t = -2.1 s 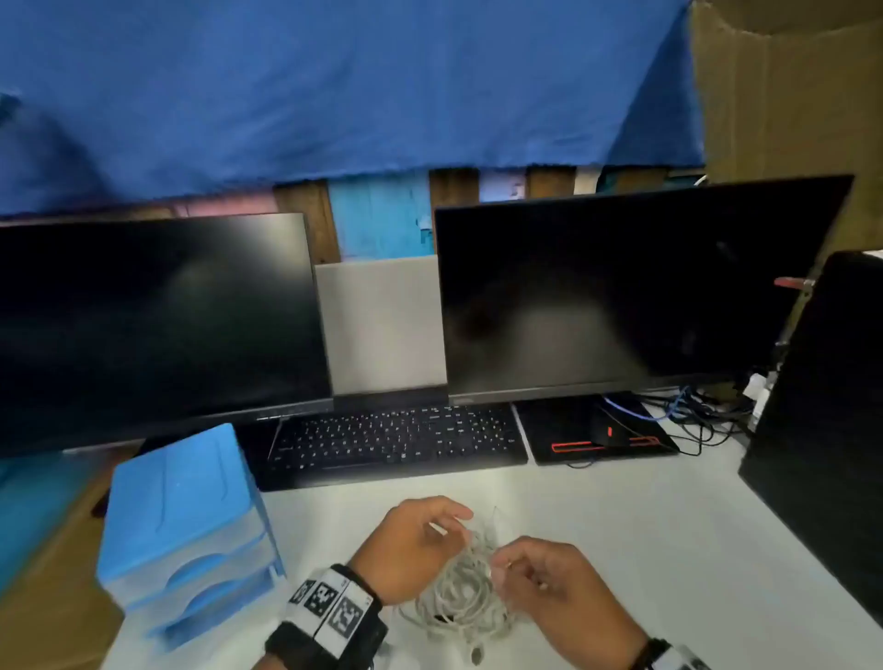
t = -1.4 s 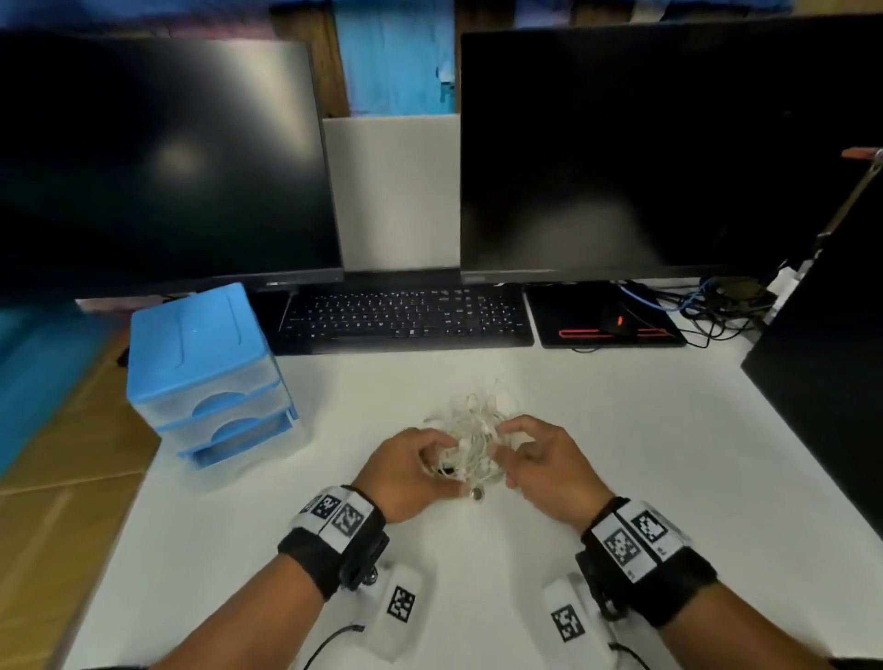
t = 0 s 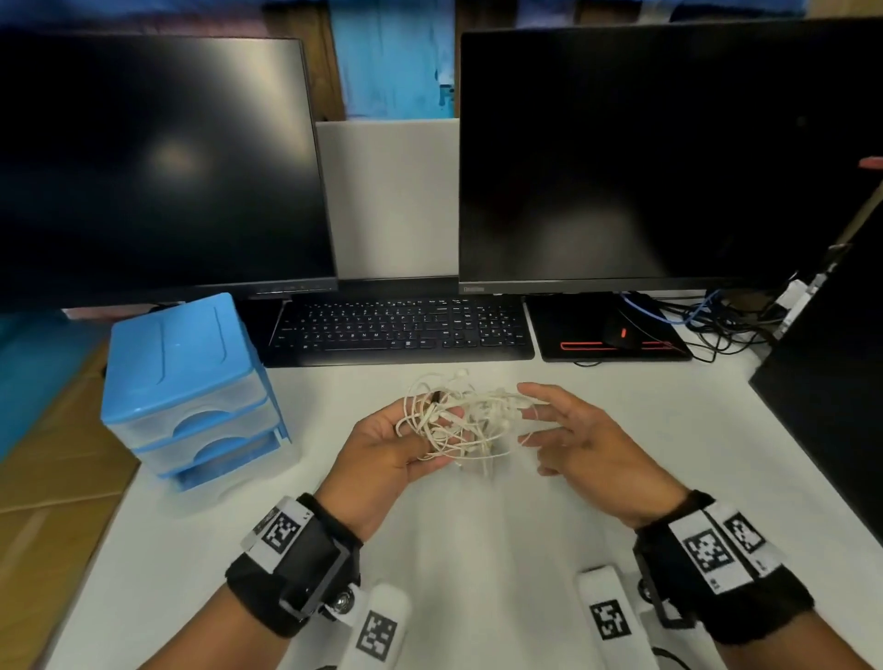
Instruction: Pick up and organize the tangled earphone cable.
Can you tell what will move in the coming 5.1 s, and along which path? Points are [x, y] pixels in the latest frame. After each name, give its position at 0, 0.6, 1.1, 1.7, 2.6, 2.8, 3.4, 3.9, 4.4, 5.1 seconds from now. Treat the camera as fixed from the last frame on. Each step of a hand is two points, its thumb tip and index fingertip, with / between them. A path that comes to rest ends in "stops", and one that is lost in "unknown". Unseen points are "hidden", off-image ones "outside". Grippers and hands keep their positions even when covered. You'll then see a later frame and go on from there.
tangled white earphone cables: [462, 420] [474, 446] [488, 482] [501, 395] [448, 432] [444, 425] [453, 415] [477, 436] [483, 508] [473, 529]
left hand: [434, 442]/[448, 402] [444, 428]/[471, 417] [478, 444]/[493, 437] [374, 389]/[385, 406] [432, 409]/[459, 426] [423, 396]/[456, 414] [441, 422]/[456, 410] [453, 416]/[477, 409] [476, 427]/[476, 451] [442, 387]/[460, 359]
right hand: [534, 446]/[511, 393] [519, 397]/[508, 407] [488, 447]/[472, 430] [592, 367]/[603, 357] [516, 421]/[512, 425] [499, 435]/[492, 437] [499, 428]/[500, 417] [506, 423]/[501, 419] [466, 465]/[467, 415] [508, 504]/[500, 500]

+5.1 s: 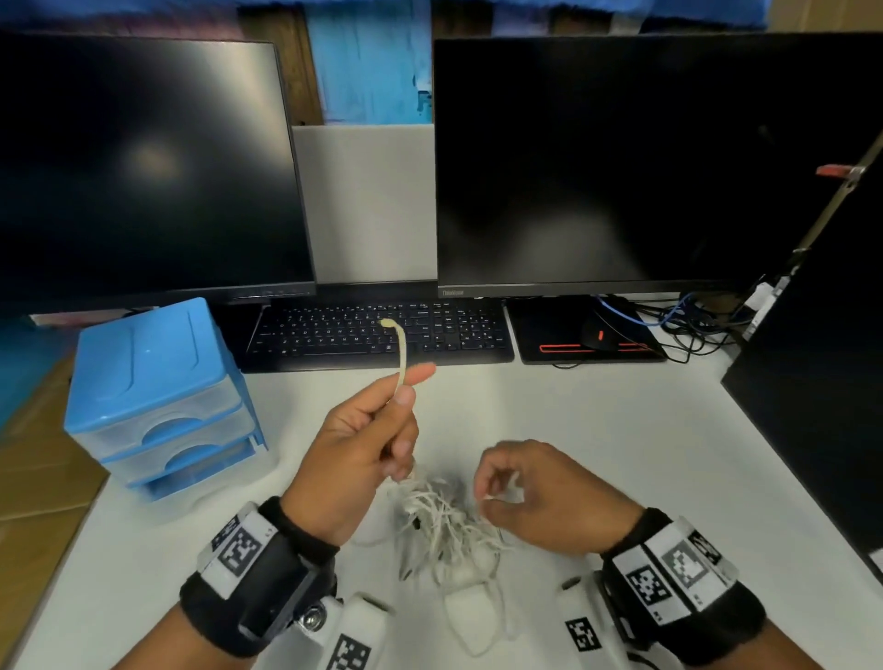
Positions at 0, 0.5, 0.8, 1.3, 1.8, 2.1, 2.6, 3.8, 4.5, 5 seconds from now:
tangled white earphone cables: [444, 532] [466, 538] [466, 524] [483, 479] [478, 473] [472, 467] [474, 474] [462, 482] [442, 490] [442, 496]
left hand: [415, 390]/[432, 362] [390, 381]/[409, 375] [448, 453]/[450, 436] [421, 413]/[416, 430] [328, 359]/[356, 339] [395, 441]/[401, 388] [444, 470]/[450, 441] [381, 388]/[400, 388] [390, 394]/[413, 384] [409, 442]/[418, 440]
right hand: [484, 506]/[475, 503] [444, 479]/[440, 474] [457, 472]/[463, 439] [527, 418]/[537, 439] [550, 429]/[539, 417] [534, 408]/[533, 409] [513, 414]/[513, 422] [480, 431]/[485, 440] [457, 497]/[459, 474] [445, 526]/[428, 485]

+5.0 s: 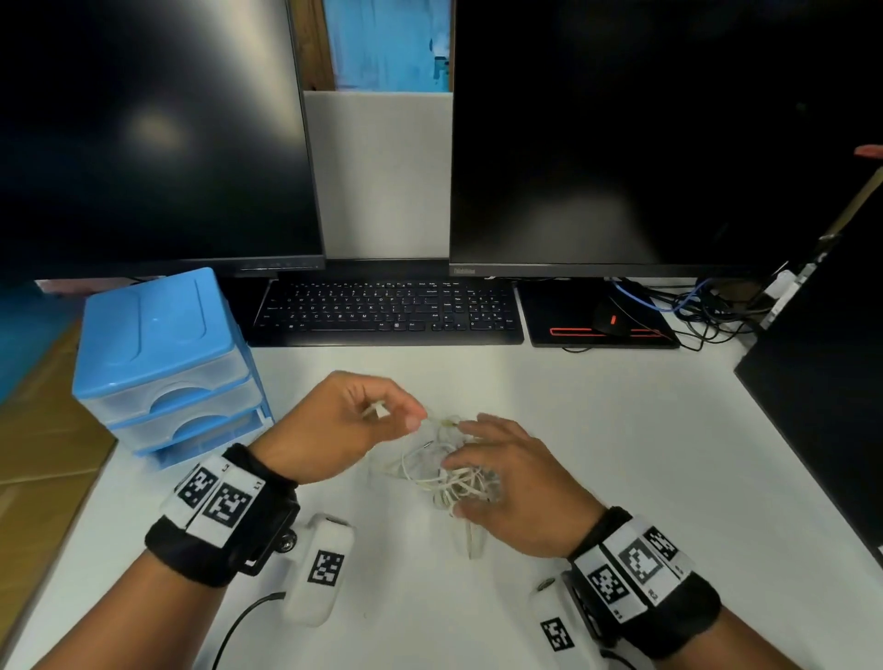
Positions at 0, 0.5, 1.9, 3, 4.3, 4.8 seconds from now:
tangled white earphone cables: [450, 474] [467, 483] [472, 438] [471, 431] [459, 464] [476, 429]
left hand: [419, 418]/[428, 417] [455, 442]/[458, 441] [361, 404]/[363, 413] [445, 403]/[459, 395] [466, 397]/[464, 404] [442, 383]/[450, 376]
right hand: [452, 503]/[435, 463] [462, 437]/[454, 435] [696, 294]/[642, 328] [564, 362]/[564, 373] [468, 441]/[479, 437] [589, 334]/[589, 342]

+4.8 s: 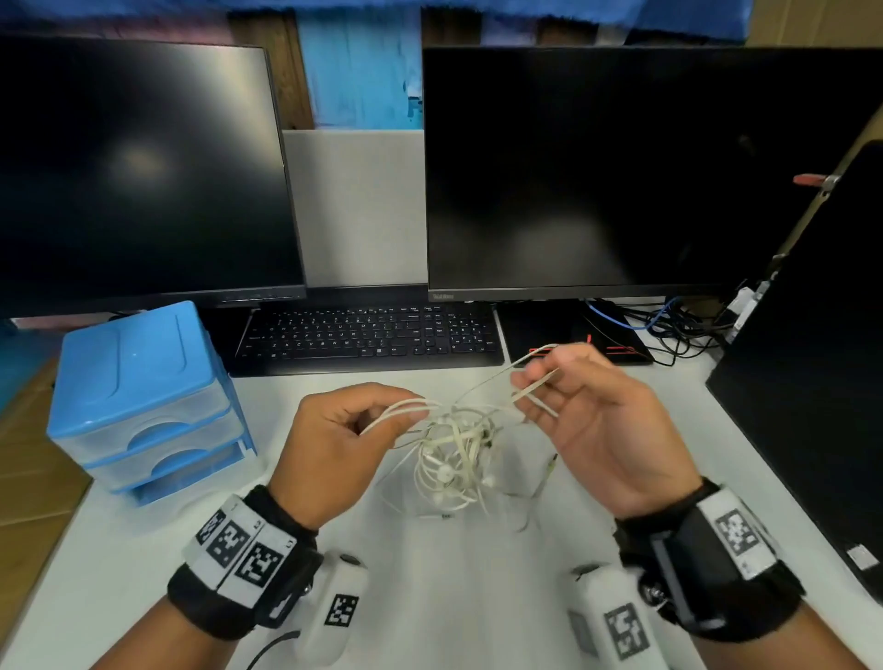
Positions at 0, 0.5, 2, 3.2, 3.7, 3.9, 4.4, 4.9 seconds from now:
tangled white earphone cables: [453, 453] [444, 429] [450, 482] [390, 457] [365, 452] [381, 460] [430, 477] [411, 483]
left hand: [419, 409]/[426, 402] [350, 410]/[356, 423] [442, 447]/[455, 452] [375, 393]/[371, 427] [360, 389]/[368, 420] [381, 398]/[396, 424] [429, 413]/[435, 450] [375, 443]/[376, 460]
right hand: [556, 358]/[556, 365] [635, 331]/[628, 340] [457, 452]/[464, 448] [626, 321]/[587, 355] [617, 323]/[615, 318] [562, 377]/[559, 376] [439, 436]/[453, 468] [510, 389]/[473, 378]

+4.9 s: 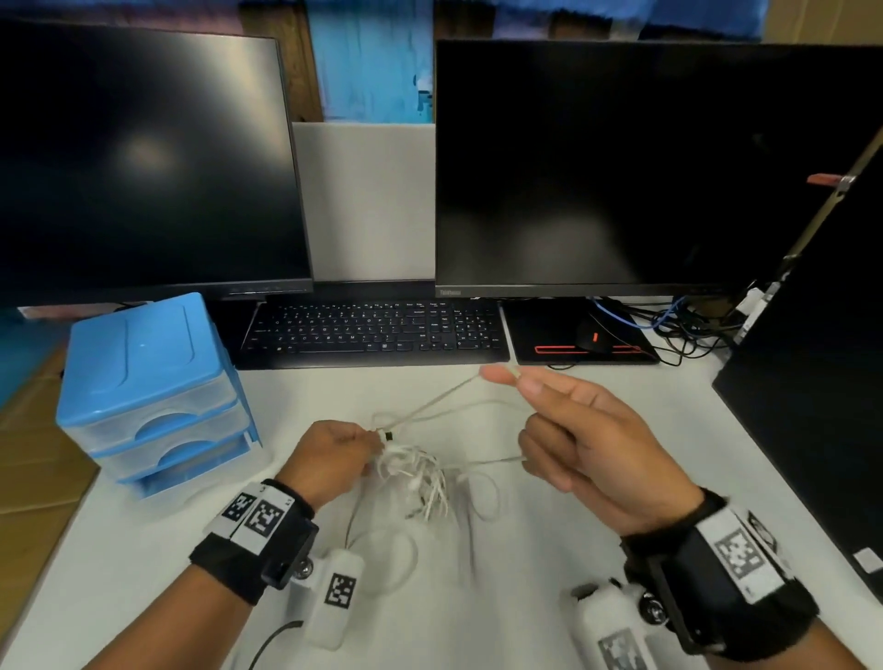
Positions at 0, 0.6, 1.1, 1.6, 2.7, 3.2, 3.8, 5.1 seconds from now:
tangled white earphone cables: [418, 478] [473, 471] [470, 519] [475, 513] [479, 504] [443, 448] [481, 467] [455, 484]
left hand: [381, 438]/[382, 455] [374, 392]/[400, 423] [343, 293]/[351, 352] [384, 215]/[369, 247] [480, 455]/[495, 479] [425, 408]/[433, 417] [521, 473]/[515, 437] [459, 458]/[453, 428]
right hand: [521, 385]/[484, 374] [637, 332]/[600, 339] [621, 325]/[602, 336] [561, 373]/[559, 399] [486, 443]/[490, 452] [576, 350]/[538, 377] [560, 349]/[524, 385] [500, 405]/[492, 419]

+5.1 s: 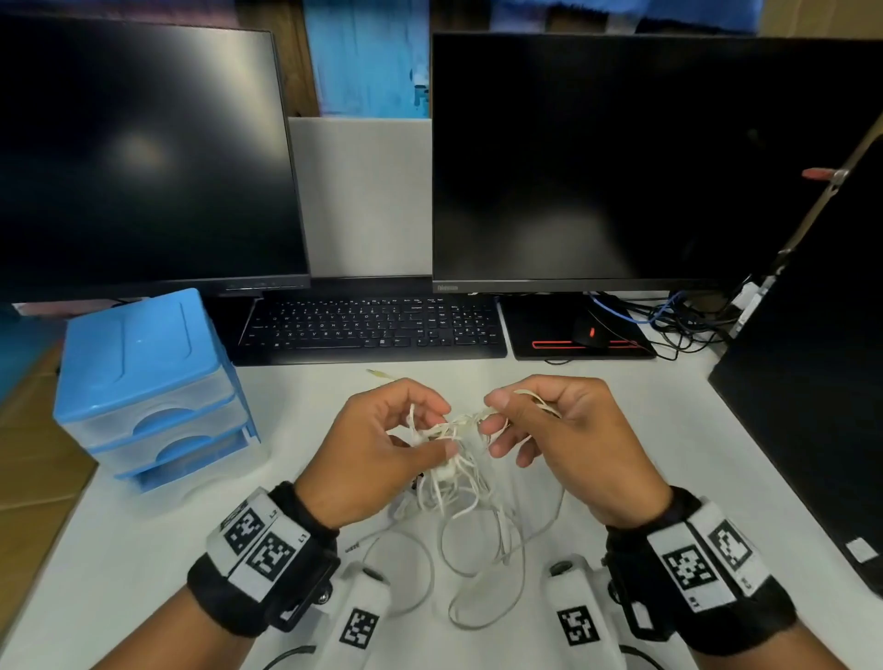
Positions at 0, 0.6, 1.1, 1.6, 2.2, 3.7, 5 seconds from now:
tangled white earphone cables: [453, 477] [440, 418] [426, 433] [425, 456] [427, 478] [494, 436] [462, 445]
left hand: [456, 451]/[450, 421] [392, 377]/[395, 366] [385, 377]/[393, 367] [410, 388]/[424, 376] [421, 403]/[435, 404] [441, 444]/[471, 416] [462, 453]/[481, 447]
right hand: [496, 398]/[489, 412] [566, 344]/[558, 357] [465, 473]/[468, 437] [452, 446]/[452, 450] [451, 456]/[446, 454] [537, 387]/[524, 385] [448, 484]/[484, 480]

